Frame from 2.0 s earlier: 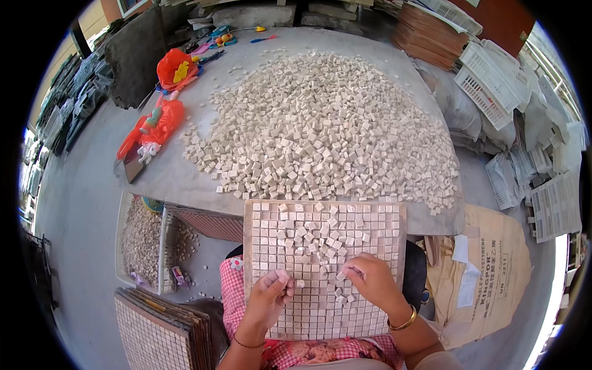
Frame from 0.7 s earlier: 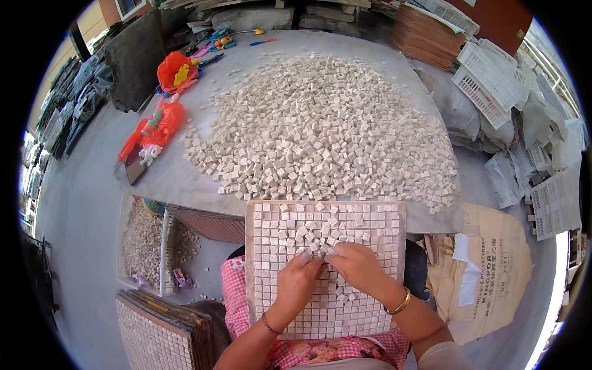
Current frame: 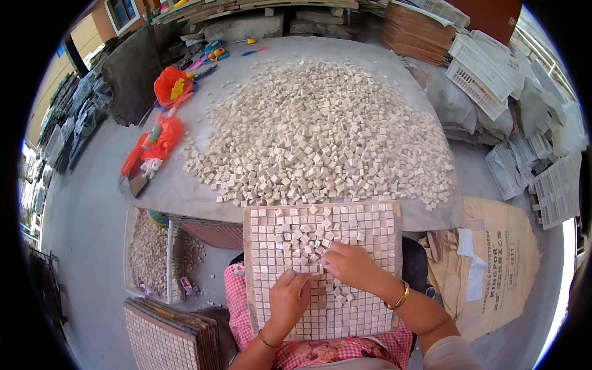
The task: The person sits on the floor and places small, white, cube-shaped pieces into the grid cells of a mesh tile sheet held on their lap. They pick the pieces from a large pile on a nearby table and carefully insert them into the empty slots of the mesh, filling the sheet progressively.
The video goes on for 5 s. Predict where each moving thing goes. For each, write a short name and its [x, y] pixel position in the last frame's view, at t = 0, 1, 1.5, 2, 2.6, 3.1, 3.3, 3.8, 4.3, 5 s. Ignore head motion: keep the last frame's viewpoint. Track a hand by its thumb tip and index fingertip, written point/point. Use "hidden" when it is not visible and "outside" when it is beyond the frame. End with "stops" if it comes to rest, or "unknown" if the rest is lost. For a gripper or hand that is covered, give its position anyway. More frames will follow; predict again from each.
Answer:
left hand: [308, 280]/[310, 275] [313, 269]/[318, 261] [315, 265]/[318, 261] [314, 258]/[313, 256] [334, 286]/[337, 273] [317, 289]/[316, 283] [334, 296]/[335, 289] [324, 284]/[321, 282] [326, 308]/[329, 299] [331, 301]/[331, 297]
right hand: [327, 267]/[331, 265] [360, 289]/[356, 284] [354, 284]/[353, 281] [346, 281]/[349, 274] [376, 260]/[366, 268] [346, 278]/[340, 273] [346, 280]/[348, 273] [369, 297]/[363, 294] [350, 298]/[354, 288] [363, 305]/[366, 294]

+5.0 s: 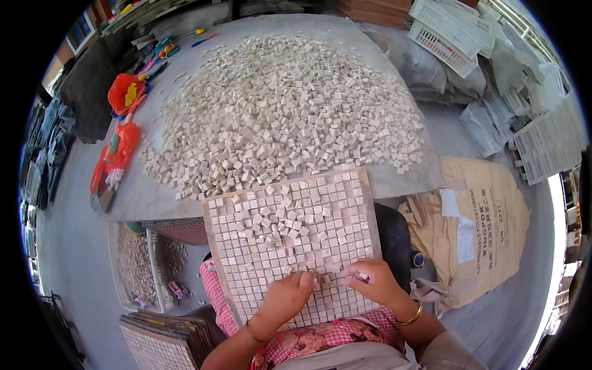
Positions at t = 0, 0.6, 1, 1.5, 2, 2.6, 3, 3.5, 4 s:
handful of small white tiles: hidden [319, 327] [304, 311] [294, 314] [289, 307] [313, 305] [140, 275] hidden hidden
left hand: [309, 285]/[309, 280] [316, 298]/[333, 305] [296, 296]/[304, 307] [290, 299]/[303, 301] [287, 290]/[301, 296] [307, 283]/[326, 290] [117, 261]/[134, 256] [221, 246]/[219, 234] [284, 274]/[287, 264]
right hand: [343, 285]/[345, 273] [317, 328]/[313, 320] [345, 276]/[343, 265] [340, 266]/[338, 253] [332, 265]/[327, 259] [328, 291]/[327, 282] [343, 289]/[341, 276] [331, 275]/[329, 266] [306, 242]/[295, 233]

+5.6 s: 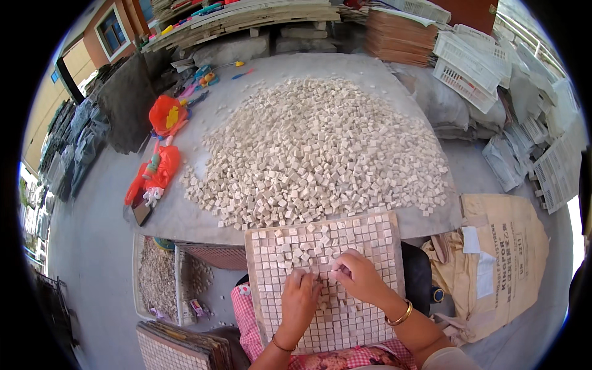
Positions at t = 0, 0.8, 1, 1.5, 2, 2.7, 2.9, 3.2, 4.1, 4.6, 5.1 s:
left hand: [319, 286]/[315, 277] [281, 298]/[292, 306] [287, 296]/[298, 303] [297, 298]/[306, 304] [315, 306]/[321, 310] [323, 312]/[331, 312] [324, 316]/[330, 316] [323, 321]/[326, 321] [331, 283]/[336, 281] [334, 239]/[335, 229] [361, 242]/[362, 230]
right hand: [338, 274]/[338, 268] [345, 245]/[341, 242] [346, 242]/[343, 239] [347, 221]/[346, 217] [355, 216]/[351, 214] [390, 209]/[385, 207] [369, 221]/[367, 218] [364, 225]/[363, 219] [370, 250]/[369, 242] [368, 247]/[369, 240] [394, 236]/[396, 234]

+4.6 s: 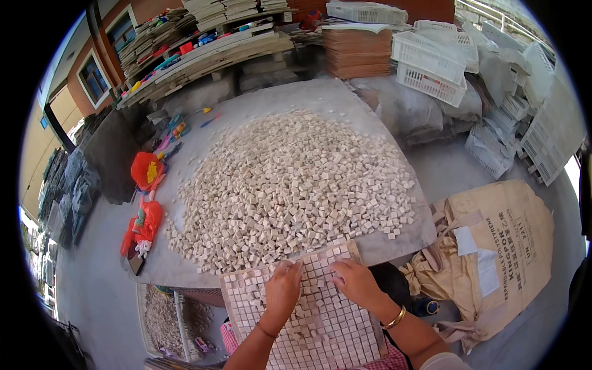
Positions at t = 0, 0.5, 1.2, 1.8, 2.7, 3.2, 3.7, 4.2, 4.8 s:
small white square tile: hidden hidden hidden hidden [289, 332] [290, 336] [293, 336] [304, 329] hidden
left hand: [301, 275]/[300, 265] [326, 275]/[324, 263] [316, 244]/[314, 242] [314, 290]/[313, 280] [289, 331]/[289, 327] [289, 334]/[291, 333] [291, 336]/[294, 334] [300, 330]/[305, 327] [304, 335]/[309, 335]
right hand: [333, 278]/[334, 272] [359, 265]/[361, 262] [367, 256]/[367, 256] [368, 256]/[368, 256] [320, 294]/[319, 283] [355, 278]/[352, 279] [349, 286]/[350, 282] [320, 315]/[321, 307] [348, 284]/[350, 281]

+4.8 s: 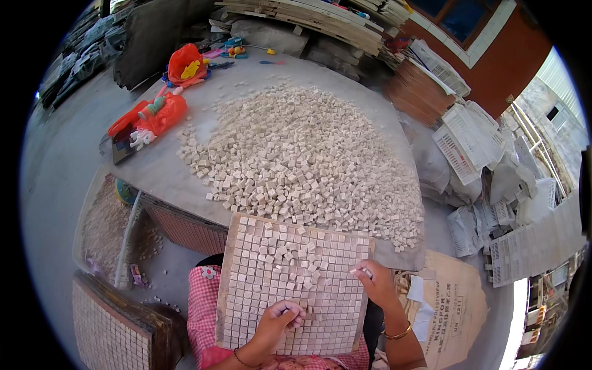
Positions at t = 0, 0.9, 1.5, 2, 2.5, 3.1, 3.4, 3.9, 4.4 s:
small bunch of white tiles: [366, 273] [344, 271] [338, 286] [335, 284] [350, 280] [323, 293] [332, 290] [322, 289] [334, 291]
right hand: [355, 274]/[356, 272] [332, 271]/[335, 260] [325, 287]/[327, 277] [324, 283]/[326, 279] [336, 279]/[337, 276] [314, 294]/[317, 284] [319, 289]/[320, 285] [314, 289]/[316, 285] [323, 292]/[326, 287]

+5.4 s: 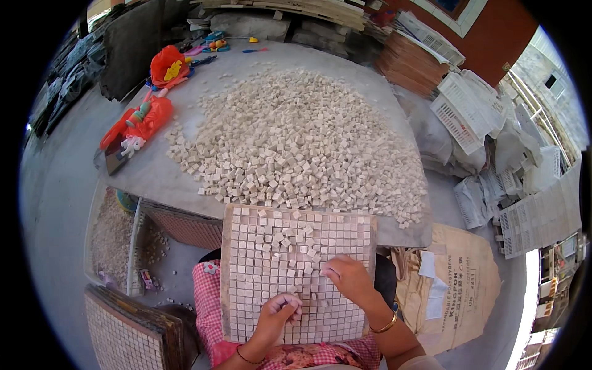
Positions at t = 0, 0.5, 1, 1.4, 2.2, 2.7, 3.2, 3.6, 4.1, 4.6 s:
small bunch of white tiles: [331, 272] [328, 260] [340, 235] [329, 213] [329, 244] hidden hidden hidden hidden hidden
left hand: [296, 301]/[300, 304] [303, 266]/[305, 258] [300, 258]/[300, 249] [312, 239]/[311, 231] [293, 253]/[292, 251] [302, 264]/[302, 256] [305, 254]/[304, 247] [265, 278]/[264, 272] [266, 285]/[265, 280] [270, 287]/[269, 283]
right hand: [325, 273]/[327, 269] [317, 264]/[321, 252] [330, 232]/[330, 230] [323, 216]/[324, 215] [321, 247]/[323, 239] [350, 244]/[345, 250] [320, 245]/[320, 240] [324, 252]/[325, 246] [322, 246]/[323, 241] [322, 245]/[323, 243]

